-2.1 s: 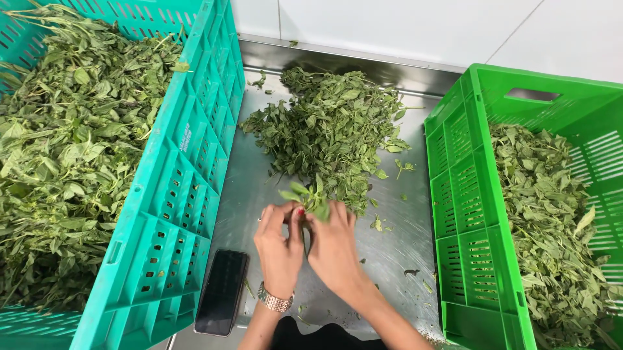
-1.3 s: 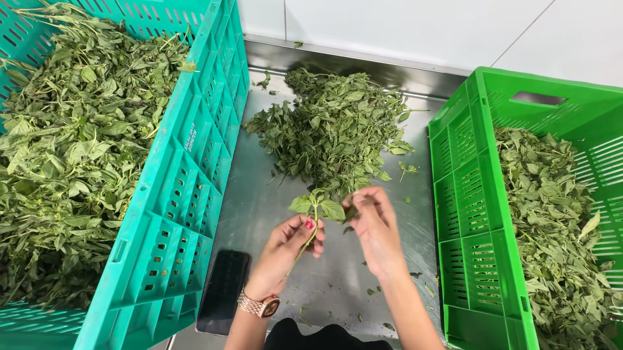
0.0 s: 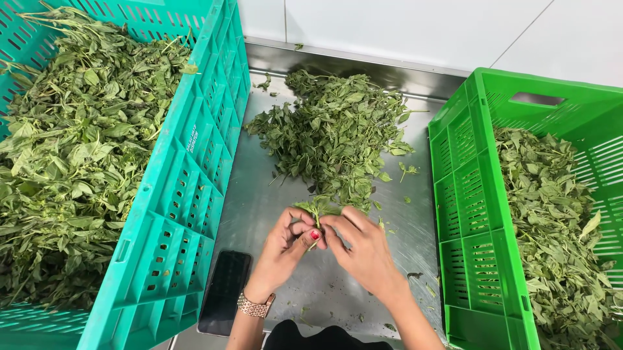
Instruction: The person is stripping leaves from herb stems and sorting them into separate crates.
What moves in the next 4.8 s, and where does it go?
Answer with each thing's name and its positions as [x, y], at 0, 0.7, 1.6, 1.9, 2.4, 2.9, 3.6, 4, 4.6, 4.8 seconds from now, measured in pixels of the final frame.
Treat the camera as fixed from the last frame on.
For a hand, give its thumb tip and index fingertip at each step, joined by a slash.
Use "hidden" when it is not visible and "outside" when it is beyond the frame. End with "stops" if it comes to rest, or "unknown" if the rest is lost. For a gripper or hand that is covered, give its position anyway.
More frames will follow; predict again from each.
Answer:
leafy herb sprig: [316, 213] [321, 210] [310, 204] [311, 211] [322, 210] [323, 215] [332, 231] [335, 235] [349, 244] [349, 239]
small bunch of herb leaves: hidden hidden [358, 229] [450, 204] [526, 193] hidden hidden hidden hidden hidden
left hand: [316, 232]/[312, 227] [314, 222]/[319, 223] [301, 215]/[309, 213] [303, 216]/[311, 212] [316, 222]/[324, 218] [318, 224]/[328, 229] [323, 236]/[331, 229] [328, 239]/[337, 233] [343, 248]/[349, 239] [334, 241]/[339, 232]
right hand: [328, 231]/[324, 218] [328, 234]/[332, 227] [367, 206]/[351, 205] [467, 198]/[445, 180] [580, 217]/[547, 211] [439, 208]/[436, 203] [349, 252]/[357, 239] [344, 266]/[346, 257] [364, 250]/[370, 239] [364, 241]/[366, 234]

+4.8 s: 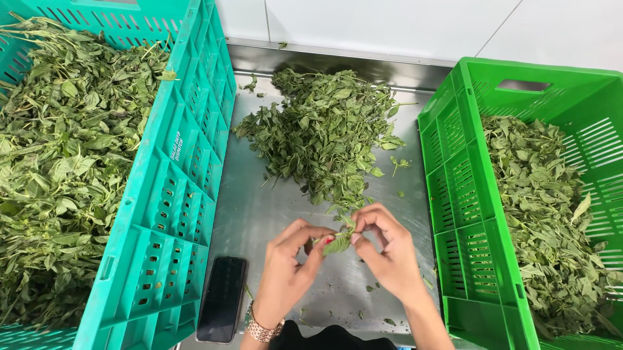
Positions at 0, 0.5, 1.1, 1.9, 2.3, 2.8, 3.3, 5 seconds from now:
leafy herb sprig: [340, 239] [326, 223] [324, 226] [321, 238] [324, 237] [290, 197] [306, 200] hidden
small bunch of herb leaves: hidden hidden [342, 232] [327, 258] [328, 260] [381, 202] hidden hidden
left hand: [325, 242]/[330, 233] [313, 229]/[313, 222] [315, 231]/[317, 225] [304, 241]/[315, 228] [306, 238]/[319, 227] [285, 201]/[288, 195] [299, 209]/[308, 195] [306, 192]/[315, 185]
right hand: [355, 240]/[357, 233] [347, 214]/[334, 206] [329, 233]/[330, 222] [328, 240]/[321, 241] [328, 242]/[319, 246] [395, 215]/[388, 199] [548, 211]/[535, 198] unknown

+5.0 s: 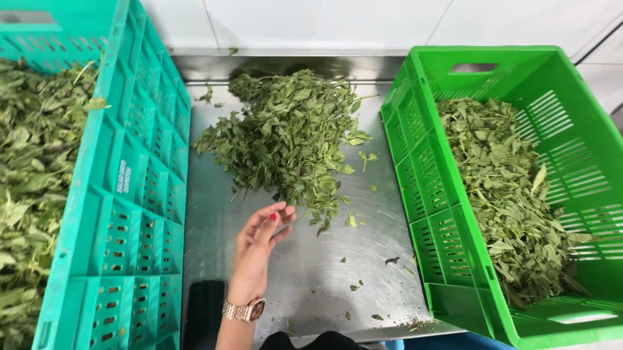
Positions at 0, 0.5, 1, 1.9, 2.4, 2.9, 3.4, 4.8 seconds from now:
leafy herb sprig: hidden hidden hidden [268, 184] [289, 251] [287, 224] [291, 241] [297, 273]
left hand: [273, 217]/[283, 207] [268, 218]/[276, 208] [255, 191]/[255, 186] [257, 189]/[258, 181] [283, 261]/[281, 248] [309, 258]/[309, 238] [296, 266]/[295, 255] [290, 276]/[300, 248]

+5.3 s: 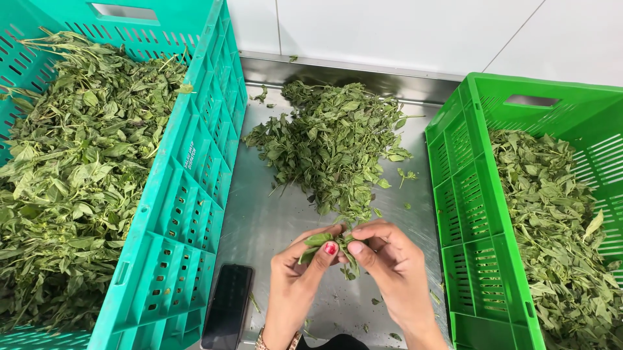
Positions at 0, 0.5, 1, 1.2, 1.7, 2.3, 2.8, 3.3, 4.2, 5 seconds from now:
leafy herb sprig: [338, 247] [332, 243] [328, 237] [301, 219] [302, 217] [318, 213] [304, 208] [284, 204] [360, 224] [352, 221]
left hand: [330, 249]/[341, 238] [329, 246]/[334, 242] [330, 240]/[338, 237] [304, 218]/[317, 215] [301, 219]/[310, 206] [330, 232]/[336, 221] [317, 229]/[321, 217] [294, 218]/[302, 213] [340, 242]/[338, 230] [338, 240]/[333, 235]
right hand: [355, 251]/[356, 238] [348, 244]/[346, 226] [349, 231]/[349, 218] [352, 225]/[345, 214] [327, 246]/[320, 246] [342, 244]/[334, 240] [333, 246]/[333, 241] [414, 222]/[410, 221] [392, 262]/[386, 251] [351, 237]/[349, 228]

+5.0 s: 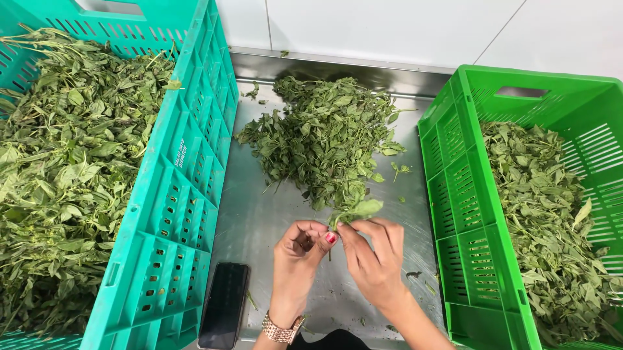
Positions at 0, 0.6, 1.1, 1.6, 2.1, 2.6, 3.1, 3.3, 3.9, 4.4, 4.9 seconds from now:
leafy herb sprig: [346, 217] [327, 219] [325, 220] [288, 229] [305, 228] [304, 211] [311, 212] [307, 209] [305, 213] [315, 215] [313, 224]
small bunch of herb leaves: hidden hidden hidden [365, 229] [345, 252] hidden hidden hidden [352, 242] hidden hidden
left hand: [332, 237]/[326, 231] [316, 245]/[316, 226] [316, 239]/[318, 231] [303, 233]/[309, 227] [306, 234]/[314, 224] [309, 229]/[324, 222] [316, 227]/[328, 221] [312, 225]/[323, 219] [311, 229]/[315, 215] [311, 231]/[310, 224] [305, 231]/[308, 225]
right hand: [345, 234]/[342, 224] [342, 246]/[324, 235] [327, 241]/[329, 233] [370, 207]/[363, 209] [328, 223]/[323, 226] [315, 247]/[312, 238] [327, 244]/[324, 239] [322, 248]/[322, 243] [349, 222]/[344, 216] [326, 235]/[313, 218] [328, 231]/[322, 221]

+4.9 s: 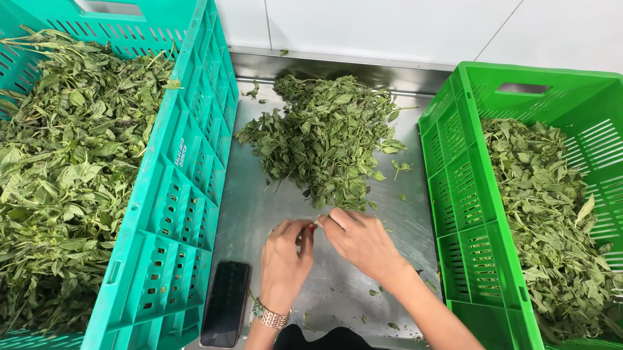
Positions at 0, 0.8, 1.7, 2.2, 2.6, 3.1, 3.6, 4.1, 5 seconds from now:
leafy herb sprig: [315, 224] [342, 241] hidden hidden hidden hidden hidden hidden hidden
small bunch of herb leaves: hidden [424, 173] [561, 204] hidden hidden hidden hidden hidden hidden
left hand: [307, 231]/[310, 224] [339, 247]/[346, 243] [337, 222]/[342, 214] [305, 243]/[314, 233] [334, 253]/[342, 231] [321, 201]/[325, 192] [302, 178]/[302, 172] [293, 146]/[299, 139] [295, 156]/[295, 156]
right hand: [330, 231]/[324, 220] [437, 159]/[434, 159] [598, 217]/[582, 191] [503, 224]/[483, 199] [466, 288]/[462, 280] unknown

